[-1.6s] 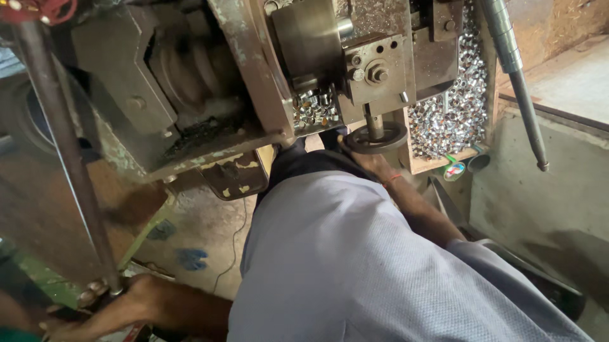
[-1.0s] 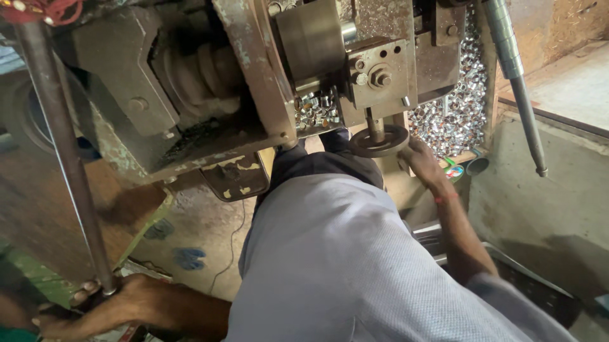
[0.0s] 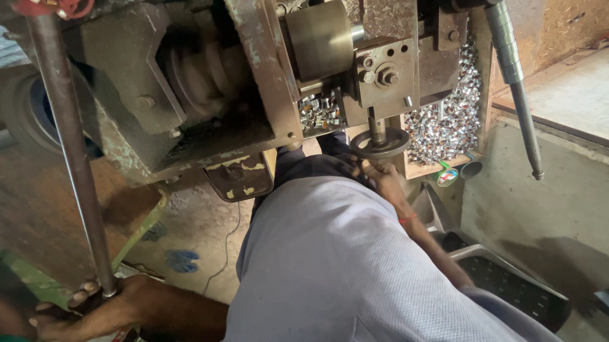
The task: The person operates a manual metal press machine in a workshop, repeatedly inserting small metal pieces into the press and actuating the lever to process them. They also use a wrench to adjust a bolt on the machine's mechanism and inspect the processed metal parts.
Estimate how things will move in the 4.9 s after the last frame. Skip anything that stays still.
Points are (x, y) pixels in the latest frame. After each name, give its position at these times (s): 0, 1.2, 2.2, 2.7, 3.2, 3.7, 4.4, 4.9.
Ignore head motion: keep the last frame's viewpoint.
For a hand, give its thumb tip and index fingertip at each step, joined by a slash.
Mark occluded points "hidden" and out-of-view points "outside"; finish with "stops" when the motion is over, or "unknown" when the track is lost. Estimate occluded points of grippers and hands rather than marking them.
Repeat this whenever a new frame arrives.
long steel lever: (74, 152) (73, 157) (71, 156) (68, 155) (69, 157) (68, 156) (60, 158) (54, 158)
left hand: (39, 327)/(44, 305) (48, 319)/(48, 304) (46, 321)/(57, 305) (34, 321)/(46, 304) (41, 325)/(44, 303) (40, 327)/(39, 306) (35, 314)/(33, 301) (33, 319)/(34, 303)
right hand: (363, 163)/(356, 170) (431, 143)/(402, 153) (426, 133)/(408, 146) (396, 145)/(388, 140) (363, 149)/(360, 147) (363, 160)/(356, 161) (391, 149)/(364, 154) (396, 143)/(373, 144)

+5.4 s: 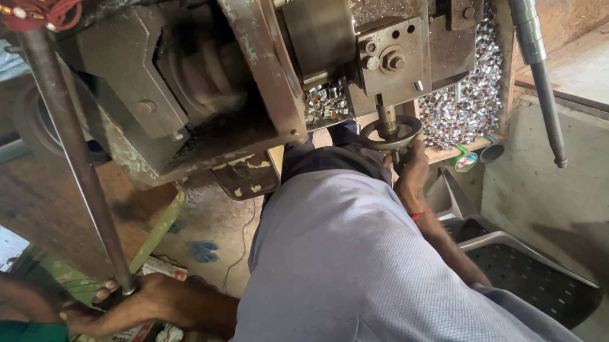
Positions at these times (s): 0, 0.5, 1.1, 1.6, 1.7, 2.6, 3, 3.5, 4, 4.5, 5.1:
long steel lever: (78, 161) (91, 160) (94, 164) (104, 162) (98, 166) (85, 161) (91, 163) (93, 165) (90, 161) (102, 171) (121, 184)
metal handwheel: (390, 132) (400, 134) (402, 132) (401, 135) (403, 135) (402, 133) (405, 134) (406, 136) (400, 134) (405, 138) (402, 140)
left hand: (68, 316)/(65, 301) (78, 318)/(76, 304) (96, 324)/(100, 308) (143, 312)/(100, 312) (154, 304)/(97, 324) (85, 327)/(81, 308) (91, 325)/(85, 308) (91, 320)/(92, 305) (87, 326)/(82, 310) (103, 331)/(90, 309) (135, 313)/(134, 297)
right hand: (422, 138)/(401, 145) (391, 140)/(388, 133) (418, 140)/(416, 123) (405, 137)/(406, 127) (389, 142)/(391, 137) (412, 142)/(383, 157) (427, 139)/(395, 141) (437, 138)/(409, 140) (376, 144)/(377, 136) (388, 150)/(382, 150) (405, 162)/(397, 160)

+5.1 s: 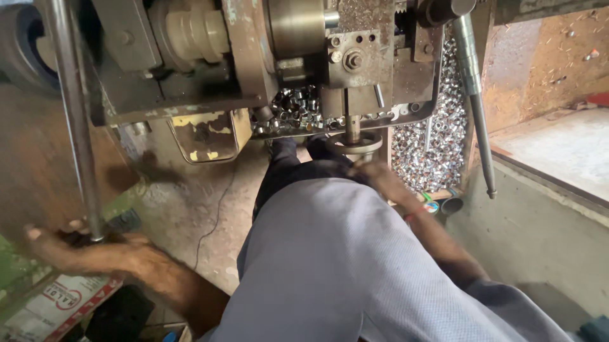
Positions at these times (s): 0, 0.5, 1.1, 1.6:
long steel lever: (74, 105) (107, 104) (120, 126) (115, 90)
left hand: (38, 236)/(43, 227) (148, 212)/(118, 196) (162, 209)/(147, 194) (143, 140)/(114, 125)
right hand: (355, 166)/(350, 166) (358, 156)/(350, 164) (356, 162)/(357, 156) (480, 121)/(487, 111)

